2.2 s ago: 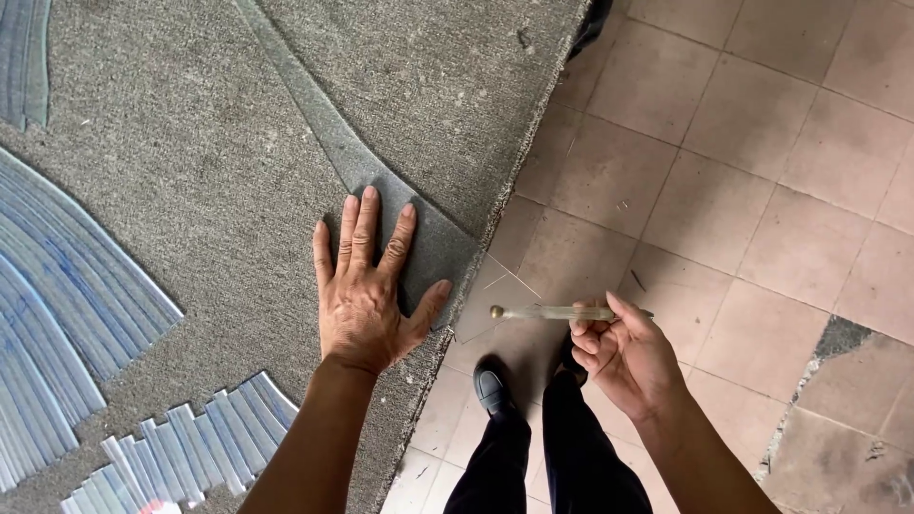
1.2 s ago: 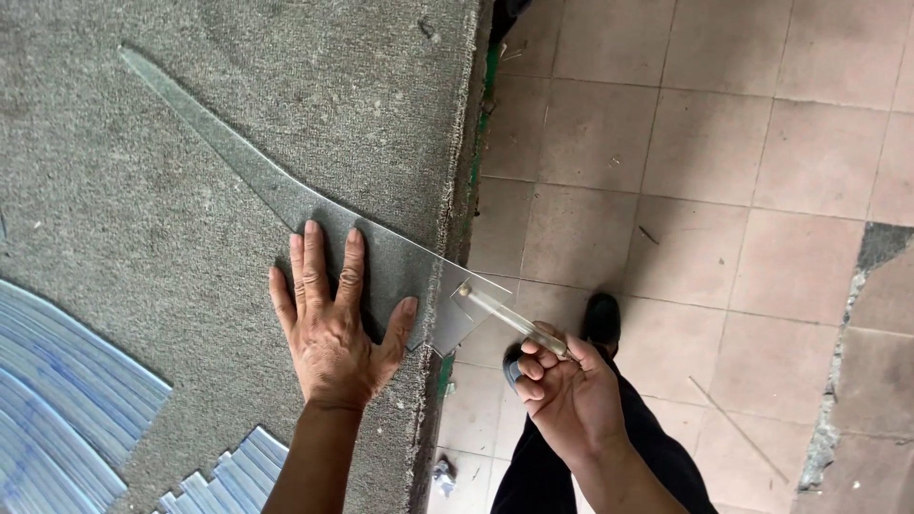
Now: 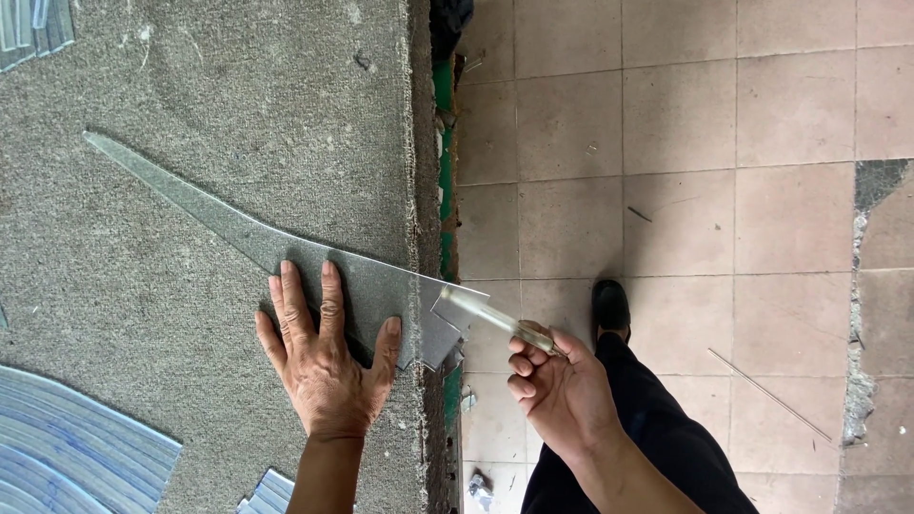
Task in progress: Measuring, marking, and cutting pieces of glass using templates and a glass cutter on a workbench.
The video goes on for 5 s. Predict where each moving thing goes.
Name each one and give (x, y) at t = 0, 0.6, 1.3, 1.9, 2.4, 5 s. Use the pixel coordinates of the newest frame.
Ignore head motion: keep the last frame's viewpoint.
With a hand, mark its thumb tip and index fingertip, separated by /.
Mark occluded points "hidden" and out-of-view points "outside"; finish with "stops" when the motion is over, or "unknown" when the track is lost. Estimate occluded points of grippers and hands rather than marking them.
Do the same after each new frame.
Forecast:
long tapered clear glass piece: (307, 260) (308, 259) (310, 258) (304, 261) (309, 260) (296, 312)
glass cutter with brass ball end: (511, 324) (509, 325) (510, 330) (512, 335) (508, 327) (590, 97)
left hand: (396, 318)/(328, 268) (396, 318)/(328, 268) (393, 317)/(328, 266) (395, 318)/(333, 268) (398, 316)/(336, 265) (293, 300)/(293, 304)
right hand: (554, 334)/(527, 328) (552, 334)/(523, 327) (549, 336)/(525, 333) (554, 336)/(531, 338) (552, 329)/(526, 329) (595, 121)/(600, 69)

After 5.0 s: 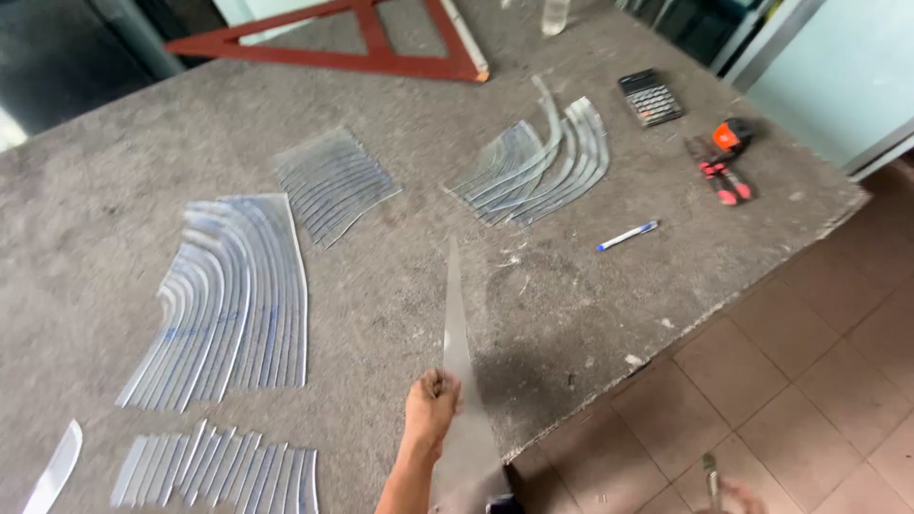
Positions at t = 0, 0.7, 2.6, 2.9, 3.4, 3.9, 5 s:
long tapered clear glass piece: (460, 393) (522, 338) (535, 355) stops
glass cutter with brass ball end: (713, 485) (734, 292) (716, 212) (708, 247) (643, 347) (633, 331) (603, 305)
large red triangular set square: (371, 31) hidden (416, 91) (447, 165) (473, 297) (468, 276) (449, 284)
blue and white marker pen: (628, 236) (628, 236) (691, 179) stops
left hand: (458, 383)/(457, 384) (502, 355)/(507, 366) (422, 89)/(391, 81) (495, 349)/(465, 313) (484, 505)/(452, 462) (501, 464)/(457, 414) (519, 430)/(477, 392)
right hand: (703, 504)/(736, 479) (709, 299)/(693, 305) (709, 211)/(722, 204) (691, 246)/(694, 255) (646, 373)/(643, 378) (621, 354)/(618, 356) (606, 324)/(609, 327)

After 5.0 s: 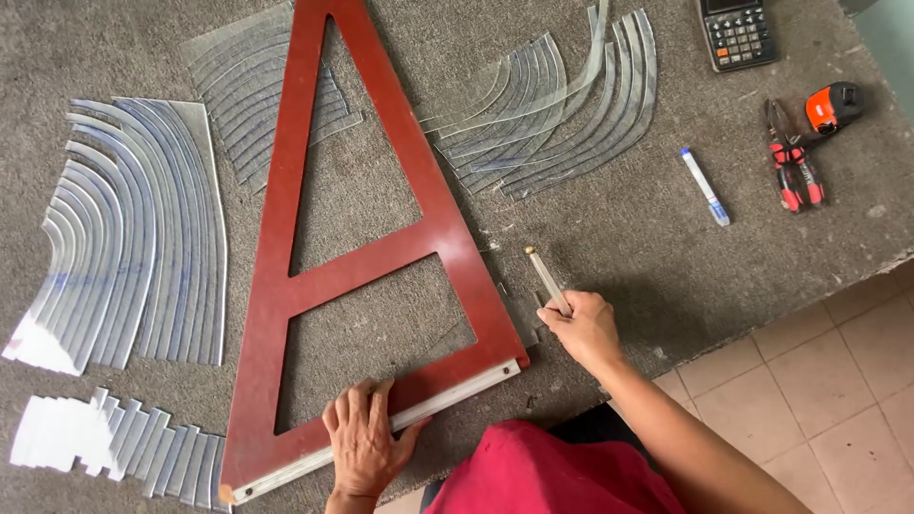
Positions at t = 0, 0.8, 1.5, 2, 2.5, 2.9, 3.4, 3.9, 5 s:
glass cutter with brass ball end: (551, 287) (566, 275) (561, 313) (548, 318) (534, 318) (551, 353) (613, 292) (617, 221) (617, 221)
large red triangular set square: (364, 264) (356, 257) (350, 253) (348, 252) (344, 252) (342, 255) (339, 240) (318, 159) (291, 70)
left hand: (425, 415)/(388, 375) (463, 398)/(434, 338) (490, 371)/(477, 327) (490, 367)/(477, 324) (489, 365)/(475, 323) (490, 367)/(476, 324) (445, 371)/(393, 348) (427, 308)/(377, 288) (441, 312)/(425, 348)
right hand: (546, 313)/(547, 317) (556, 301)/(558, 315) (534, 305)/(530, 297) (522, 303)/(519, 302) (513, 297)/(518, 305) (531, 328)/(540, 344) (590, 291)/(581, 288) (569, 263)/(575, 238) (507, 301)/(519, 308)

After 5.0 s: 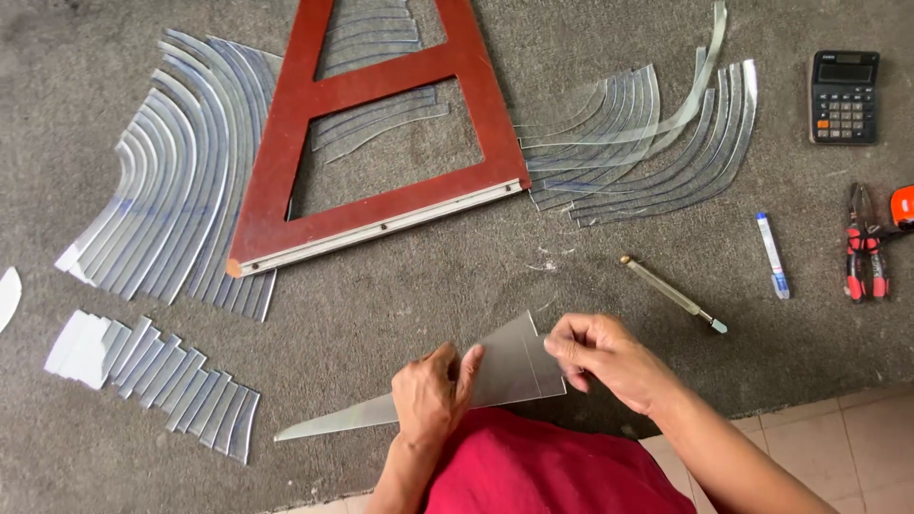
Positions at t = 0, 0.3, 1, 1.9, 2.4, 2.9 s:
long tapered clear glass piece: (457, 385) (455, 402) (460, 342) (474, 357) (497, 346) hidden
glass cutter with brass ball end: (673, 294) (673, 294) (673, 294) (714, 318) (821, 432) outside
small notched glass offcut: hidden (563, 431) (750, 258) (787, 259) stops
left hand: (479, 350)/(453, 381) (491, 358)/(464, 389) (536, 357)/(506, 342) (547, 430)/(516, 404) (537, 393)/(537, 357) unknown
right hand: (549, 356)/(559, 365) (551, 400)/(572, 420) (705, 258)/(702, 271) (699, 345)/(709, 348) (792, 441)/(787, 441) outside

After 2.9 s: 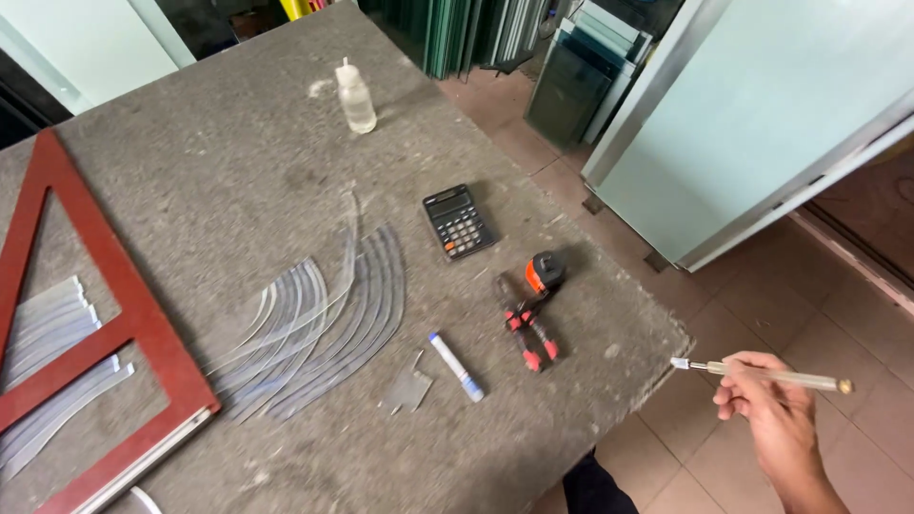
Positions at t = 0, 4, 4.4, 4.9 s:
glass cutter with brass ball end: (764, 374) (260, 330) outside outside
right hand: (735, 370)/(725, 361) (276, 321)/(288, 336) outside outside

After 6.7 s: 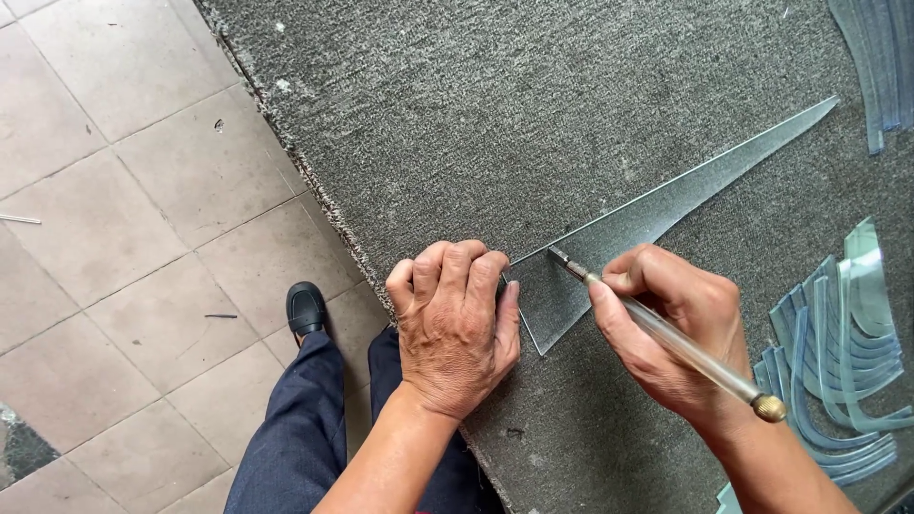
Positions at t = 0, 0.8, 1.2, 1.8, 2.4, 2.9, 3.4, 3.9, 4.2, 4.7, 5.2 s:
glass cutter with brass ball end: (663, 331) (659, 339) (654, 347) (673, 361) (689, 401) (602, 400) (533, 391) (527, 400) (521, 396) (467, 409) outside
left hand: (507, 286)/(503, 256) (512, 287)/(504, 261) (509, 290)/(506, 264) (508, 285)/(510, 263) (470, 306)/(468, 272) (493, 131)/(532, 83) (583, 149)/(635, 75) (583, 147)/(635, 78) (591, 149)/(640, 78) (587, 160)/(648, 91) (619, 236)/(664, 281)
right hand: (595, 294)/(609, 310) (594, 292)/(621, 321) (599, 299)/(623, 319) (617, 316)/(643, 337) (658, 350)/(676, 371) (596, 340)/(607, 368) (571, 333)/(548, 361) (560, 341)/(535, 362) (555, 340)/(531, 361) (508, 348)/(486, 379) outside

